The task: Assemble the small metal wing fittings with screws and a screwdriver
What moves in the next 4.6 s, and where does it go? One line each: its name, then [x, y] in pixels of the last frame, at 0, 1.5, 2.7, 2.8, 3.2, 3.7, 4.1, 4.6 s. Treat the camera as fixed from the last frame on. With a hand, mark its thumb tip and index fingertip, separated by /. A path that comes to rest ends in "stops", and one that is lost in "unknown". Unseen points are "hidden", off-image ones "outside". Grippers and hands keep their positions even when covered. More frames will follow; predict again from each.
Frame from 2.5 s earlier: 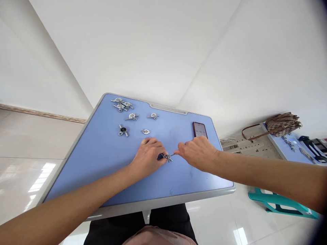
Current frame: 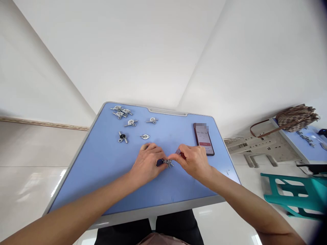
small clear-handled screwdriver: [178, 152] [182, 147] [183, 147] [183, 147] [183, 147] [187, 147] hidden hidden
left hand: [167, 162]/[167, 163] [165, 160]/[162, 161] [161, 159]/[166, 159] [160, 158]/[166, 158] [160, 158]/[165, 161] [160, 158]/[163, 158] [162, 160]/[166, 155] [161, 157]/[165, 160]
right hand: [170, 152]/[180, 156] [186, 143]/[183, 148] [186, 144]/[183, 147] [185, 144]/[182, 147] [185, 144]/[181, 147] [192, 141]/[188, 146] [176, 159]/[173, 160] [168, 157]/[167, 161]

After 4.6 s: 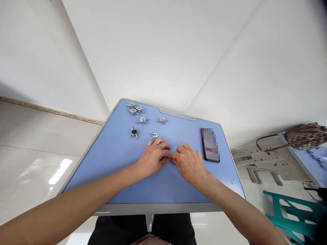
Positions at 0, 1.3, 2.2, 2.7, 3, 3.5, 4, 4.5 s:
right hand: [175, 158]/[173, 162] [174, 189]/[173, 189] [181, 168]/[175, 171] [172, 160]/[170, 162] [172, 159]/[171, 160] [176, 150]/[177, 149] [190, 152]/[191, 152] [188, 155]/[186, 155]

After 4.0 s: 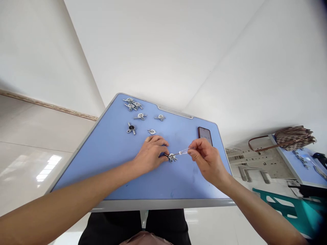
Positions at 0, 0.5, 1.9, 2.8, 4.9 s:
small clear-handled screwdriver: [183, 152] [181, 153] [177, 155] hidden hidden
right hand: [188, 149]/[189, 149] [187, 151]/[184, 151] [186, 158]/[185, 158] [179, 156]/[178, 152] unknown

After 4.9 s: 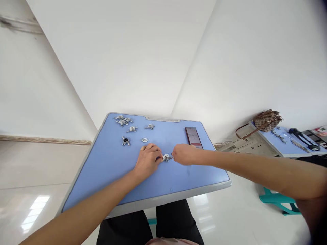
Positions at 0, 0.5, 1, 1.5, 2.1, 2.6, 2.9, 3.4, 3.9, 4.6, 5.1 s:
small clear-handled screwdriver: hidden [178, 128] [174, 133] [173, 134] stops
silver wing fitting: [166, 158] [169, 157] [159, 140] [142, 118] [144, 121] stops
wing fitting body with black centre: [125, 141] [125, 141] [125, 141] [125, 141] [125, 141] [127, 139] [139, 148] [153, 155] stops
oval metal cover plate: [144, 140] [144, 140] [144, 140] [144, 140] [144, 140] [144, 140] [144, 140] [147, 139] [156, 145] stops
silver wing fitting: [132, 129] [132, 129] [132, 129] [132, 129] [132, 129] [132, 129] [132, 129] [132, 129] [133, 127] [137, 132] [130, 129]
left hand: [161, 157]/[162, 159] [170, 164]/[169, 154] [159, 146]/[162, 140] [143, 122]/[145, 119] [143, 122]/[145, 118] [128, 140]/[133, 135] [143, 149]/[142, 146] [144, 140]/[147, 137] [134, 129]/[136, 122] [142, 132]/[141, 128] [130, 131]/[135, 133]

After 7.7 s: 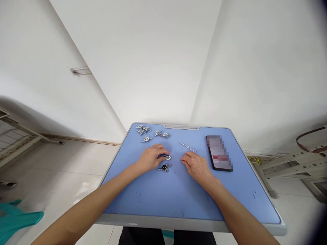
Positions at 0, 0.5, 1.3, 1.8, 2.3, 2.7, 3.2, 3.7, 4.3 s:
oval metal cover plate: [168, 157] [169, 158] [165, 166] [165, 166] [164, 166] [166, 167] stops
left hand: [165, 157]/[170, 156] [165, 156]/[169, 158] [160, 164]/[163, 166] [160, 171]/[164, 162] [166, 169]/[165, 165] stops
right hand: [184, 159]/[182, 162] [180, 162]/[176, 162] [183, 160]/[180, 162] [183, 161]/[180, 163] [170, 170]/[166, 167] [170, 165]/[166, 168] [169, 169]/[168, 166] stops

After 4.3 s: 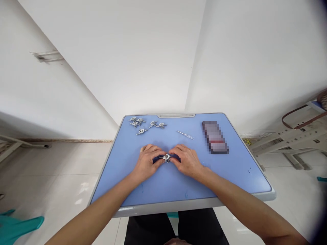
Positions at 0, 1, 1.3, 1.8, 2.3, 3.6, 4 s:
oval metal cover plate: [167, 157] [174, 156] [176, 158] [173, 155] [167, 155] stops
right hand: [171, 158]/[169, 155] [175, 156]/[175, 156] [178, 158]/[178, 154] [176, 156]/[174, 153] [170, 157]/[170, 160] [174, 160]/[173, 158] [174, 159]/[173, 161]

